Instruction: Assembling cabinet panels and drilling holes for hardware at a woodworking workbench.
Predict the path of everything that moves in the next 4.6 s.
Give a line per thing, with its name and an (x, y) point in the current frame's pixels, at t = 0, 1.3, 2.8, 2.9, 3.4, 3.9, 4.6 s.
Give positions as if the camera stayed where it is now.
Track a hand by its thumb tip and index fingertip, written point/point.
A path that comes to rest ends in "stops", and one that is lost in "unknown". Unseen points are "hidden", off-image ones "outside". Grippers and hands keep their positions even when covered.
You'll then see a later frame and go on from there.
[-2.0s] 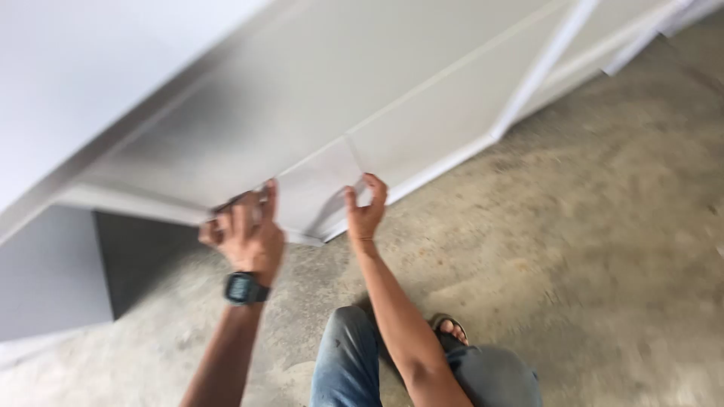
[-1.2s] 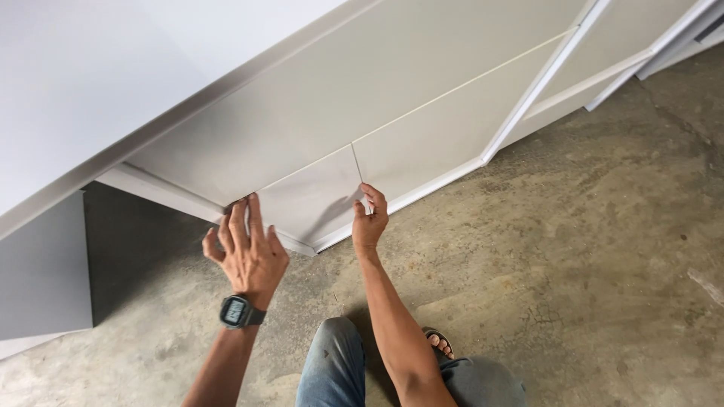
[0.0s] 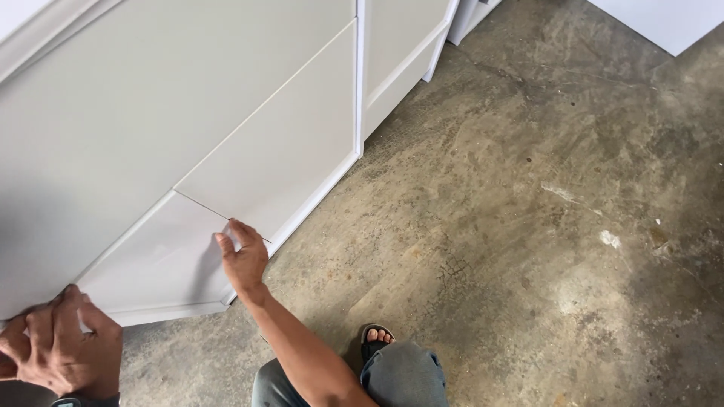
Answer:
white rectangular cabinet door panel: (170, 262) (175, 265) (181, 257) (179, 258) (176, 248) (191, 260) (173, 258)
left hand: (81, 321)/(79, 309) (69, 322)/(79, 297) (84, 314)/(86, 282) (84, 314)/(84, 282) (82, 299)/(82, 285) (86, 311)/(90, 297) (105, 303)/(95, 281)
right hand: (219, 232)/(232, 221) (231, 244)/(231, 224) (265, 246)/(261, 243) (265, 231)/(256, 227) (292, 263)/(287, 262) (280, 252)/(281, 235) (222, 213)/(191, 189)

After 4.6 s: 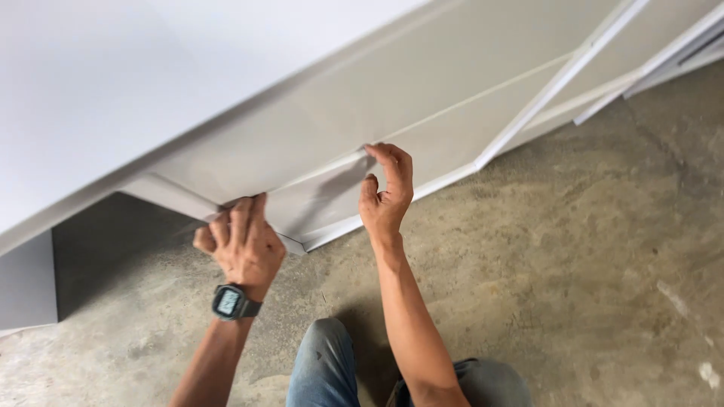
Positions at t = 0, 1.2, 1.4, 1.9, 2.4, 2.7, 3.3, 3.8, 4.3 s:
white rectangular cabinet door panel: (322, 201) (306, 199) (326, 210) (450, 267) (353, 294) (335, 335) (358, 353) (394, 338) (442, 342)
left hand: (256, 214)/(259, 193) (254, 241)/(245, 218) (249, 259)/(244, 238) (288, 296)/(303, 284) (181, 356)/(217, 329) (145, 398)/(197, 375) outside/(221, 348) (287, 373)/(285, 350) (355, 338)/(343, 303)
right hand: (375, 179)/(367, 148) (306, 183)/(326, 172) (343, 180)/(363, 177) (630, 202)/(622, 228) (569, 225)/(546, 206) (521, 234)/(496, 234) (553, 251)/(526, 284) (552, 251)/(526, 280) (584, 347)/(537, 349)

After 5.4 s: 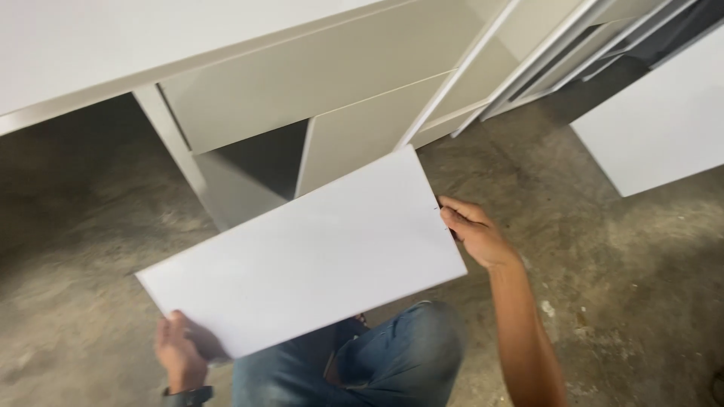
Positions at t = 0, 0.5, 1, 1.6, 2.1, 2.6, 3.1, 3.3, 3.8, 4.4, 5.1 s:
white rectangular cabinet door panel: (311, 254) (287, 215) (258, 183) (260, 178) (257, 173) (245, 173) (248, 175) (251, 175) (251, 175) (267, 167) (238, 195)
left hand: (176, 315)/(185, 318) (266, 195)/(267, 179) (258, 156)/(262, 138) (259, 147)/(267, 132) (227, 158)/(247, 144) (193, 162)/(210, 156) (192, 166)/(210, 160) (203, 160)/(219, 147) (213, 162)/(233, 148) (202, 168)/(223, 154) (204, 177)/(220, 165)
right hand: (445, 205)/(430, 193) (319, 239)/(305, 240) (293, 205)/(308, 202) (288, 197)/(301, 194) (279, 194)/(300, 189) (277, 200)/(299, 184) (273, 210)/(298, 184) (268, 210)/(297, 182) (262, 211)/(294, 183) (293, 219)/(305, 204) (285, 232)/(288, 212)

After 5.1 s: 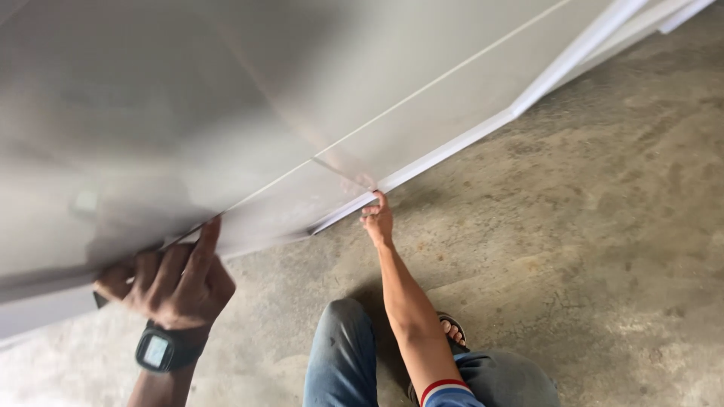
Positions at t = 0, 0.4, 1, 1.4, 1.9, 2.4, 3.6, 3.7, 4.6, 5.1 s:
white rectangular cabinet door panel: (288, 207) (303, 204) (291, 204) (279, 203) (281, 210) (298, 210) (301, 230) (303, 227) (308, 214) (301, 215)
left hand: (192, 248)/(212, 224) (211, 240)/(228, 215) (208, 243)/(219, 224) (204, 242)/(212, 216) (202, 241)/(202, 230) (213, 232)/(245, 222) (226, 258)/(211, 248) (236, 252)/(223, 239) (234, 226)/(238, 204) (221, 230)/(226, 214)
right hand: (369, 218)/(372, 192) (375, 216)/(376, 194) (368, 220)/(368, 200) (359, 198)/(363, 181) (330, 210)/(337, 178) (359, 189)/(362, 168) (345, 172)/(382, 148) (347, 172)/(385, 150) (365, 153)/(396, 135) (376, 155)/(370, 148)

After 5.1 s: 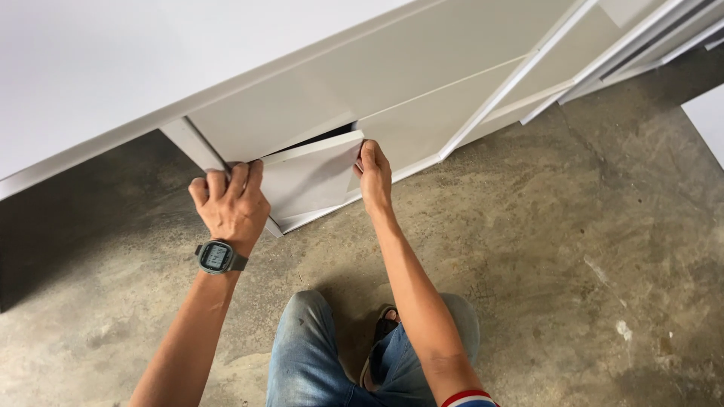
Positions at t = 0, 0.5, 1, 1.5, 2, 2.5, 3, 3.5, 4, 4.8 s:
white rectangular cabinet door panel: (308, 181) (311, 173) (327, 178) (352, 176) (354, 173) (351, 173) (336, 180) (319, 183) stops
left hand: (246, 176)/(256, 161) (244, 175)/(259, 157) (248, 187)/(269, 166) (292, 205)/(301, 179) (325, 231)/(302, 192) (304, 191)/(286, 158) (284, 177)/(295, 154) (300, 213)/(326, 193) (303, 179)/(301, 155) (295, 171)/(297, 157)
right hand: (369, 144)/(359, 145) (350, 173)/(357, 143) (391, 125)/(384, 132) (429, 126)/(421, 137) (442, 134)/(433, 139) (425, 135)/(419, 143) (389, 137)/(380, 145) (370, 146)/(361, 156) (369, 142)/(358, 153) (353, 154)/(358, 143)

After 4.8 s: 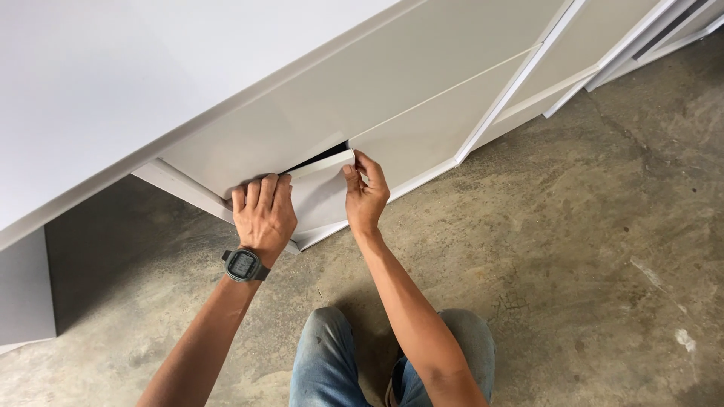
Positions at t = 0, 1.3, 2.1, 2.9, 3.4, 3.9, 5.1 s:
white rectangular cabinet door panel: (317, 196) (303, 197) (308, 199) (308, 201) (310, 208) (309, 230) (290, 213)
left hand: (286, 189)/(287, 174) (272, 184)/(278, 176) (300, 172)/(323, 155) (325, 160)/(337, 146) (324, 175)/(336, 152) (329, 244)/(326, 230) (263, 192)/(271, 168)
right hand: (345, 165)/(350, 154) (328, 185)/(352, 155) (322, 209)/(332, 163) (339, 260)/(343, 225) (373, 211)/(369, 209) (389, 220)/(384, 228) (350, 230)/(332, 245)

